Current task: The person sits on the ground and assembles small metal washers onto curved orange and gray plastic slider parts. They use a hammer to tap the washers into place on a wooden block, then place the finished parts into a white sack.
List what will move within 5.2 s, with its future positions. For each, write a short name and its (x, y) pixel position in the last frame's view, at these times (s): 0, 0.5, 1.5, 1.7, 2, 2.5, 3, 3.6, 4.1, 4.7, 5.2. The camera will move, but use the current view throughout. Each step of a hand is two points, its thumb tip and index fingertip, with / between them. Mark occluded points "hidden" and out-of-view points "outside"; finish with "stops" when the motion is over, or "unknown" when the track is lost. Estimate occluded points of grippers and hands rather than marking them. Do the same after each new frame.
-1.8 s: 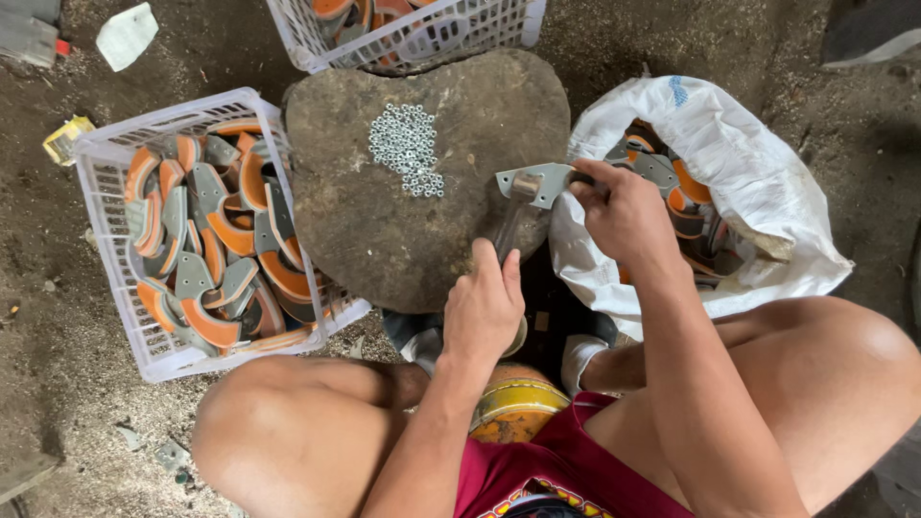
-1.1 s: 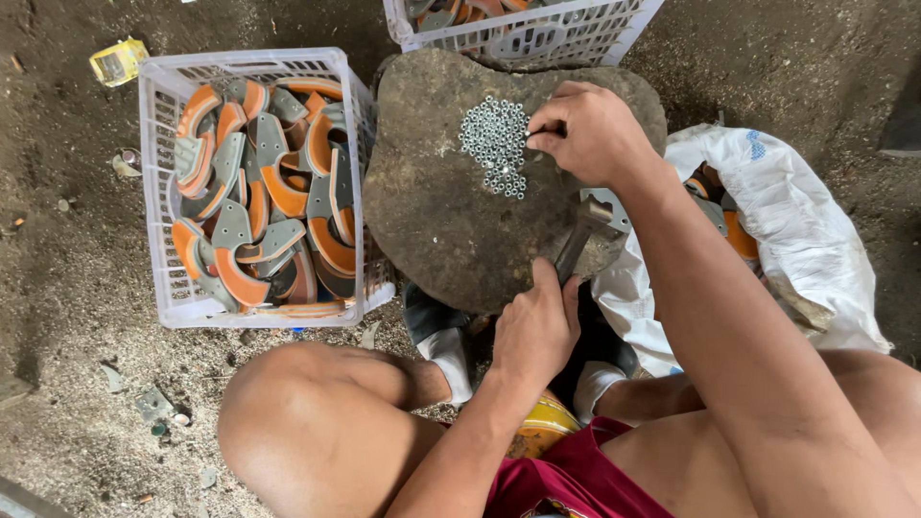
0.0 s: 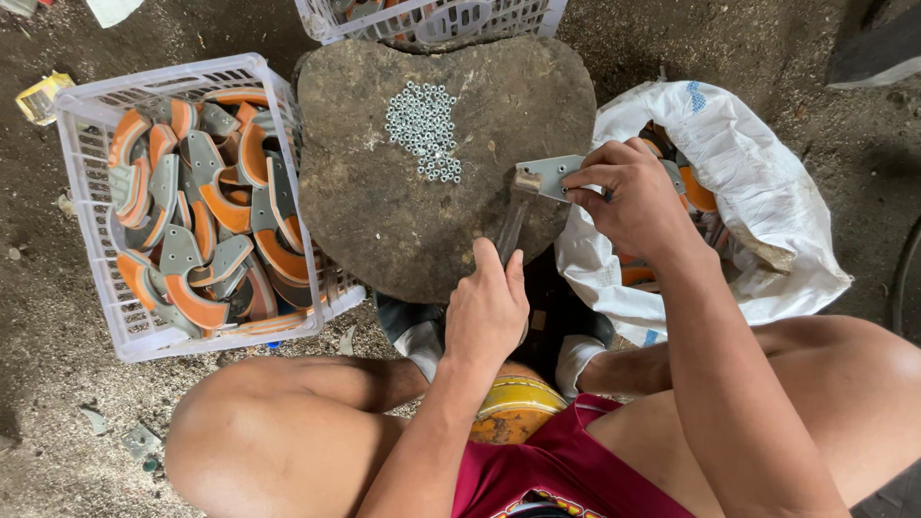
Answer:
hammer: (512, 220) (512, 219) (551, 215) (569, 207) (566, 208) (527, 211) (526, 227) stops
curved gray slider with dark orange edge: (558, 176) (558, 176) (583, 170) (601, 165) (595, 170) (578, 175) (563, 173) (537, 175) stops
left hand: (520, 255)/(490, 256) (518, 255)/(489, 252) (551, 248)/(523, 244) (560, 281)/(535, 259) (565, 251)/(540, 246) (531, 249)/(506, 241) (526, 258)/(499, 262) (525, 260)/(501, 268) (522, 261)/(495, 259) stops
right hand: (577, 200)/(565, 184) (572, 200)/(565, 172) (600, 175)/(606, 161) (601, 165)/(607, 150) (600, 175)/(605, 161) (598, 176)/(605, 163) (585, 156)/(595, 141) (457, 141)/(448, 135) (532, 163)/(523, 155) (538, 173)/(520, 162) (585, 172)/(598, 150)

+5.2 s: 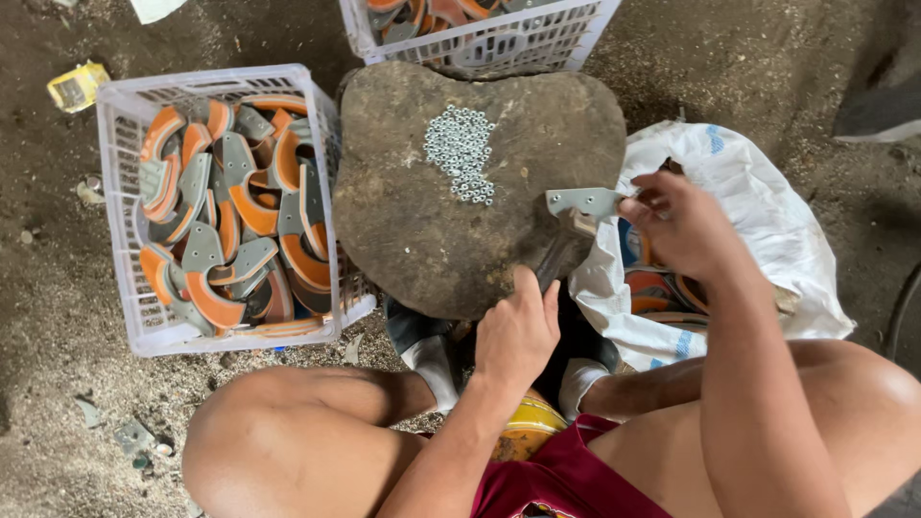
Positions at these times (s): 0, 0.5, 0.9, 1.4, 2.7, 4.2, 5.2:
hammer: (558, 252) (588, 216) (557, 206) (557, 221) (526, 255) (524, 254) (538, 252)
curved gray slider with dark orange edge: (600, 203) (619, 208) (612, 212) (608, 210) hidden hidden hidden
curved red and gray slider: hidden hidden hidden hidden hidden (691, 275) (600, 223)
left hand: (557, 284)/(527, 280) (573, 293)/(549, 276) (559, 279)/(535, 267) (567, 277)/(541, 268) (534, 289)/(513, 295) (532, 281)/(511, 284) (539, 284)/(513, 282)
right hand: (622, 205)/(634, 184) (619, 215)/(626, 211) (619, 218)/(627, 211) (618, 219)/(625, 212) (662, 15)/(648, 12) (709, 243)/(706, 249) (640, 200)/(628, 215)

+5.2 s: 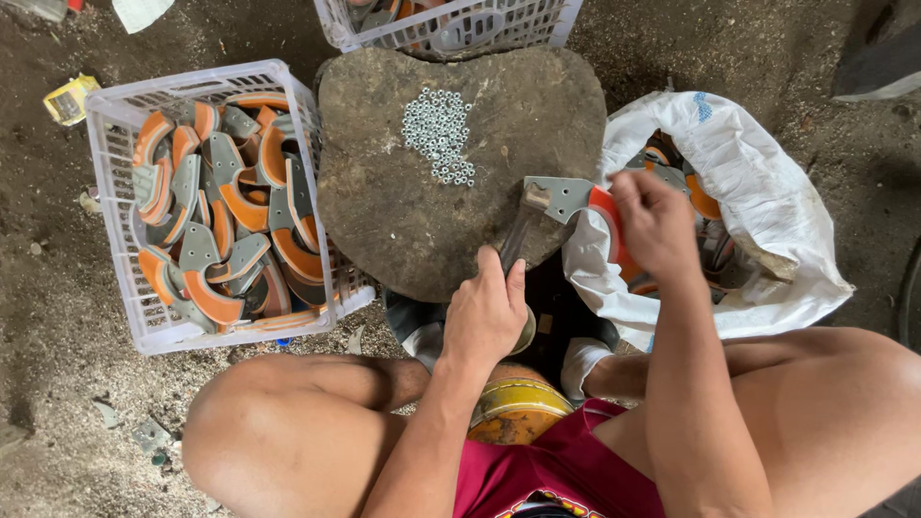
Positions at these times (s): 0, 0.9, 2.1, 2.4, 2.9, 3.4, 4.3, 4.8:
hammer: (518, 230) (518, 229) (517, 229) (514, 231) (586, 215) (568, 230) (526, 221) (527, 221)
curved red and gray slider: (578, 197) (562, 195) (562, 195) (575, 195) (614, 200) (606, 194) (554, 192) (554, 192)
left hand: (520, 262)/(496, 262) (518, 263)/(495, 267) (519, 261)/(493, 260) (518, 262)/(491, 260) (566, 285)/(546, 264) (564, 277)/(541, 251) (530, 255)/(503, 262) (529, 254)/(505, 264)
right hand: (619, 171)/(610, 188) (476, 110)/(473, 102) (570, 199)/(568, 183) (598, 195)/(599, 190) (603, 199)/(598, 203) (599, 200)/(598, 201) (478, 127)/(469, 114) (476, 134)/(475, 125)

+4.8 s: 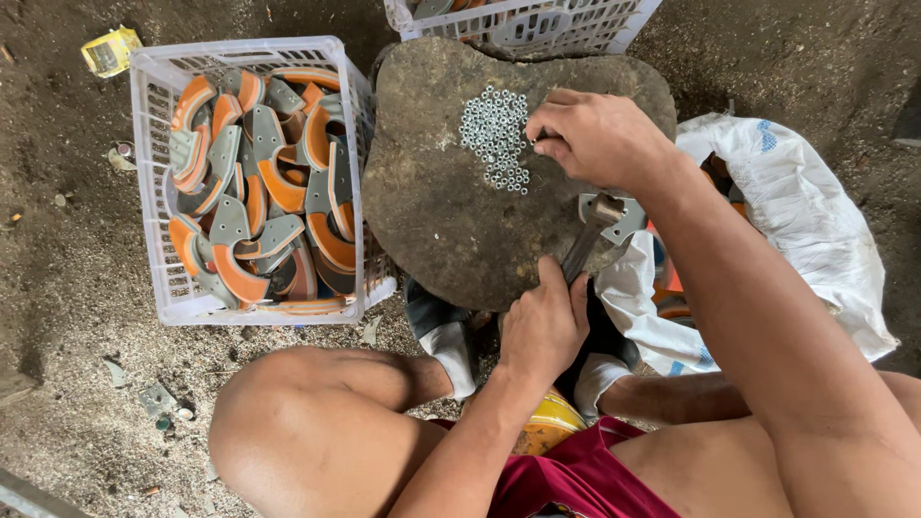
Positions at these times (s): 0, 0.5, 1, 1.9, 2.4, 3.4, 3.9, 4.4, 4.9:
hammer: (584, 245) (579, 250) (577, 246) (573, 248) (616, 302) (578, 261) stops
curved red and gray slider: (632, 217) (632, 217) (632, 217) (642, 229) (664, 227) (645, 227) (600, 216) stops
left hand: (583, 278)/(554, 285) (583, 279)/(549, 275) (583, 277)/(550, 277) (581, 278)/(549, 277) (618, 325)/(593, 304) (575, 293)/(538, 274) (574, 295)/(546, 300) stops
right hand: (541, 148)/(540, 139) (637, 217)/(641, 206) (624, 245)/(623, 235) (647, 237)/(642, 234) (655, 236)/(651, 229) (645, 235)/(651, 223) (520, 133)/(518, 124) (599, 206)/(586, 192) (600, 205)/(583, 194)

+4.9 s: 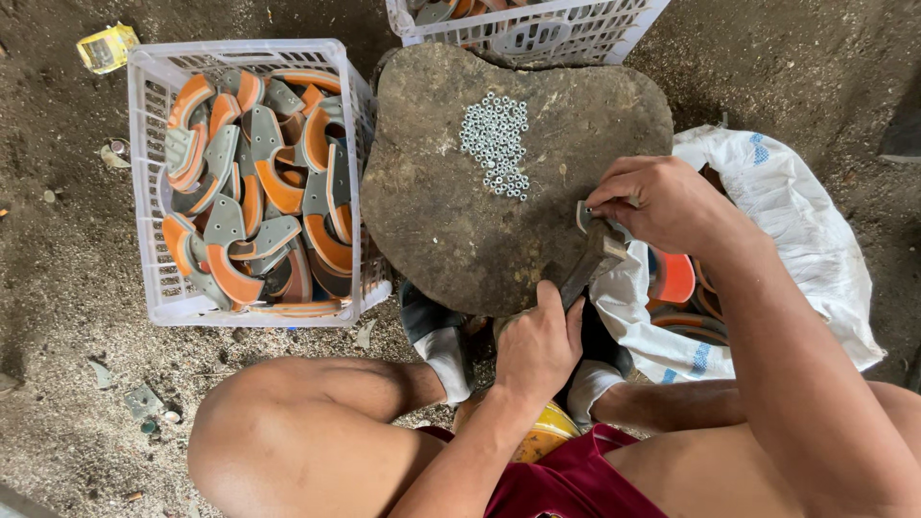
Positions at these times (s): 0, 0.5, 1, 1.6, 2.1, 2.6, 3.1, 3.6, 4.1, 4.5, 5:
hammer: (583, 269) (585, 268) (578, 273) (586, 245) (574, 236) (557, 255) (545, 284) (539, 285) (540, 290) (537, 273) (567, 273)
curved red and gray slider: (616, 227) (616, 227) (641, 230) (651, 236) (647, 230) (639, 225) outside stops
curved orange and gray slider: hidden hidden hidden hidden hidden hidden hidden hidden hidden (758, 222) (636, 241)
left hand: (580, 303)/(552, 304) (580, 302)/(552, 302) (583, 299)/(549, 292) (584, 278)/(554, 269) (579, 281)/(552, 278) (564, 305)/(539, 299) (552, 317)/(529, 318) (547, 315)/(518, 307) (548, 315)/(519, 307) (549, 309)/(530, 316) (572, 305)/(550, 307)
right hand: (607, 214)/(591, 202) (603, 213)/(589, 199) (646, 240)/(644, 248) (648, 242)/(648, 251) (649, 240)/(649, 247) (650, 236)/(648, 247) (742, 30)/(733, 8) (648, 291)/(656, 302) (680, 284)/(704, 276) (778, 249)/(763, 230) (663, 260)/(654, 241)

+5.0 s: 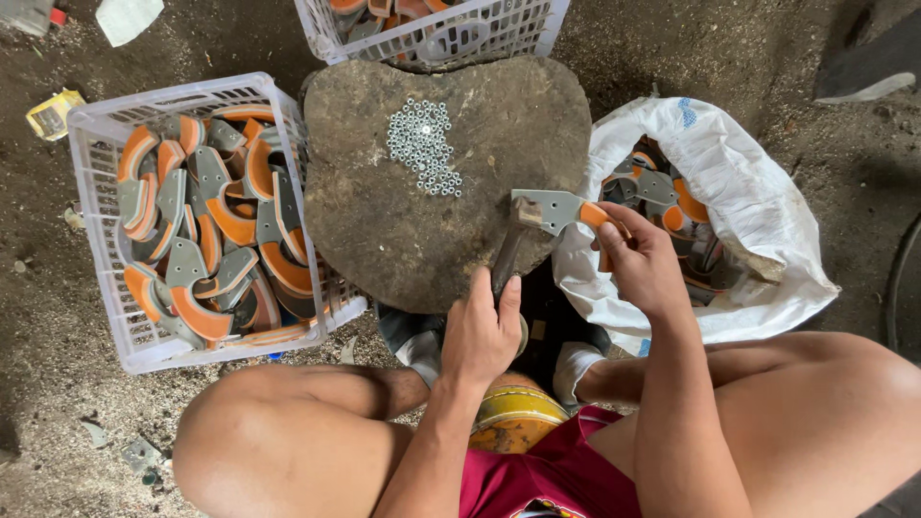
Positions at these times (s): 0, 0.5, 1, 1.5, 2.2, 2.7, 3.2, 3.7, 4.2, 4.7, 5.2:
hammer: (508, 250) (509, 244) (511, 242) (514, 241) (512, 244) (510, 244) (508, 244) (555, 245) (545, 240) (525, 218) (509, 241)
curved orange and gray slider: (571, 210) (557, 203) (549, 210) (549, 210) (549, 210) (549, 210) (563, 210) (580, 211) (575, 209) (569, 198) (552, 208)
left hand: (516, 280)/(499, 285) (516, 275)/(488, 270) (518, 275)/(492, 273) (517, 272)/(491, 270) (518, 274)/(491, 270) (519, 274)/(493, 275) (518, 273)/(492, 275) (544, 275)/(519, 270) (551, 262)/(524, 261) (530, 258)/(507, 259) (515, 271)/(491, 277)
right hand: (601, 224)/(593, 208) (549, 239)/(546, 229) (517, 146)/(508, 134) (454, 121)/(456, 109) (559, 211)/(561, 197) (558, 215)/(557, 201) (581, 214)/(590, 198) (583, 219)/(589, 213) (583, 216)/(592, 204) (585, 214)/(596, 203) (536, 154)/(534, 138)

